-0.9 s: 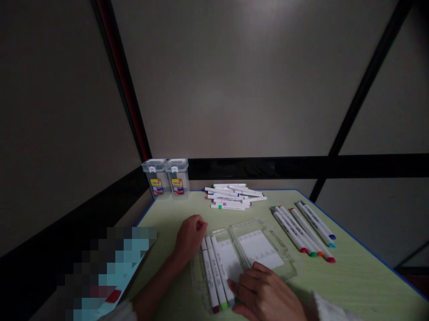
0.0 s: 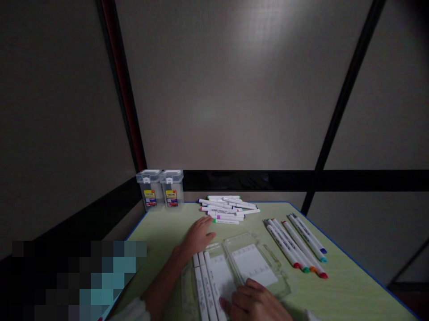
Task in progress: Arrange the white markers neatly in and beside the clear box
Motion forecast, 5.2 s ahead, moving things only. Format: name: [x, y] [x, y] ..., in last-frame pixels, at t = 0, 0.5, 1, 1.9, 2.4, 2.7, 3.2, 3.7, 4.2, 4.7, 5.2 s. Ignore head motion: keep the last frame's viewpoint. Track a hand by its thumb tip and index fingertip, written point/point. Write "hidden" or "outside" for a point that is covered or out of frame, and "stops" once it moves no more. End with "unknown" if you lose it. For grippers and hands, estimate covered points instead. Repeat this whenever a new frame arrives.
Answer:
white marker with green band: [223, 221] [223, 225] [222, 228] [221, 230] [221, 231] [219, 230] [215, 228] [207, 232] [207, 242] [210, 257] [215, 262]
left hand: [213, 234]/[214, 219] [208, 231]/[213, 223] [205, 228]/[211, 228] [208, 231]/[211, 234] [207, 232]/[211, 233] [206, 232]/[208, 232] [205, 228]/[205, 228] [195, 220]/[194, 228] [196, 222]/[197, 232] [204, 227]/[203, 240] [208, 230]/[208, 243]
right hand: [223, 307]/[224, 308] outside/[223, 305] outside/[221, 304] outside/[221, 306] outside/[221, 305] outside/[220, 305] outside/[219, 306] outside/[221, 306] outside/[222, 306] [241, 290]/[236, 300] [233, 297]/[236, 311]

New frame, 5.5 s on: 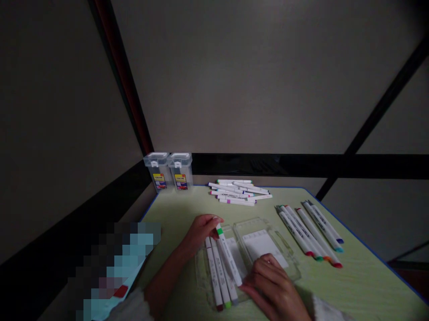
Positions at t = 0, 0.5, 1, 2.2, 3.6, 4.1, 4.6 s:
white marker with green band: [228, 254] [228, 256] [229, 255] [231, 261] [231, 263] stops
left hand: [222, 219]/[223, 223] [224, 224]/[217, 221] [218, 222]/[219, 224] [221, 235]/[221, 232] stops
right hand: [243, 283]/[246, 292] [243, 288]/[231, 271] [241, 288]/[228, 271] [240, 298]/[230, 273] [244, 308]/[230, 275] stops

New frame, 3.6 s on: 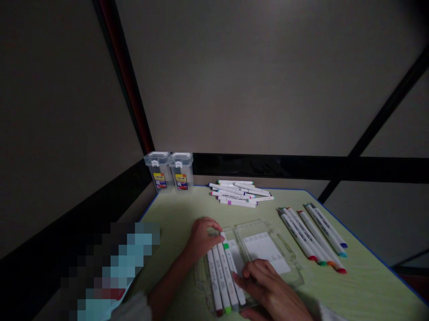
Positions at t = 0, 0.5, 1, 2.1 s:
right hand: [244, 313]/[231, 278] [244, 312]/[230, 278] [244, 311]/[230, 281] [239, 311]/[238, 302]

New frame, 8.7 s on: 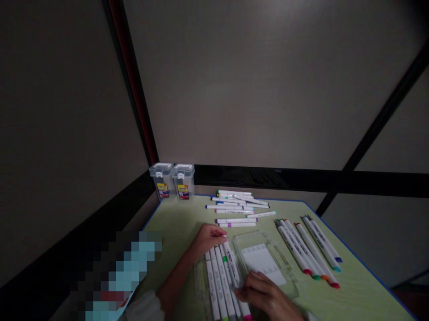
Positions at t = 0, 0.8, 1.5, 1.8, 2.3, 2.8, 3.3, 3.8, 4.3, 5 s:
white marker with pink ends: [236, 276] [236, 277] [236, 276] [236, 277] [232, 279] [230, 279] [230, 281] [227, 280] [229, 276] [250, 271]
right hand: outside/[235, 299] outside/[240, 305] outside/[242, 309] outside/[242, 311] outside/[232, 307] outside/[232, 304] [235, 316]/[229, 310] outside/[227, 307] [234, 317]/[227, 298] [272, 314]/[262, 309]

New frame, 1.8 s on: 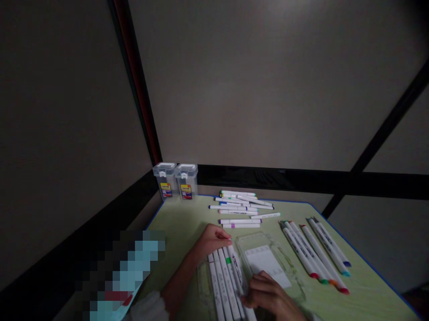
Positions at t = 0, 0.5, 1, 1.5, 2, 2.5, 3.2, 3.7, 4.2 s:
white marker with pink ends: [240, 278] [235, 280] [234, 281] [234, 282] [231, 281] [232, 277] [254, 272] [270, 255] [285, 247]
left hand: [233, 244]/[230, 241] [232, 243]/[228, 240] [227, 243]/[223, 240] [228, 245]/[224, 242] [225, 241]/[224, 241] [225, 236]/[224, 239] [225, 235]/[224, 234] [222, 234]/[222, 235] [221, 233]/[221, 235]
right hand: outside/[246, 313] outside/[236, 309] outside/[236, 305] [240, 318]/[233, 311] outside/[231, 308] [238, 319]/[231, 299] [277, 317]/[267, 311] [288, 294]/[279, 288] [296, 276]/[287, 265]

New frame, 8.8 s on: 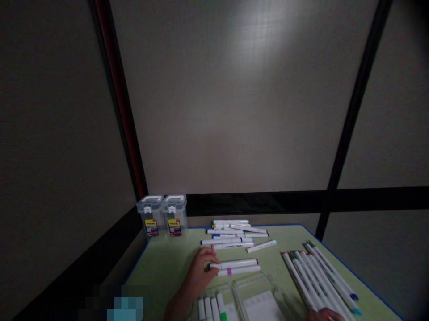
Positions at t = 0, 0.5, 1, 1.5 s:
left hand: [215, 272]/[221, 267] [218, 276]/[222, 274] [216, 263]/[214, 262] [214, 265]/[211, 263]

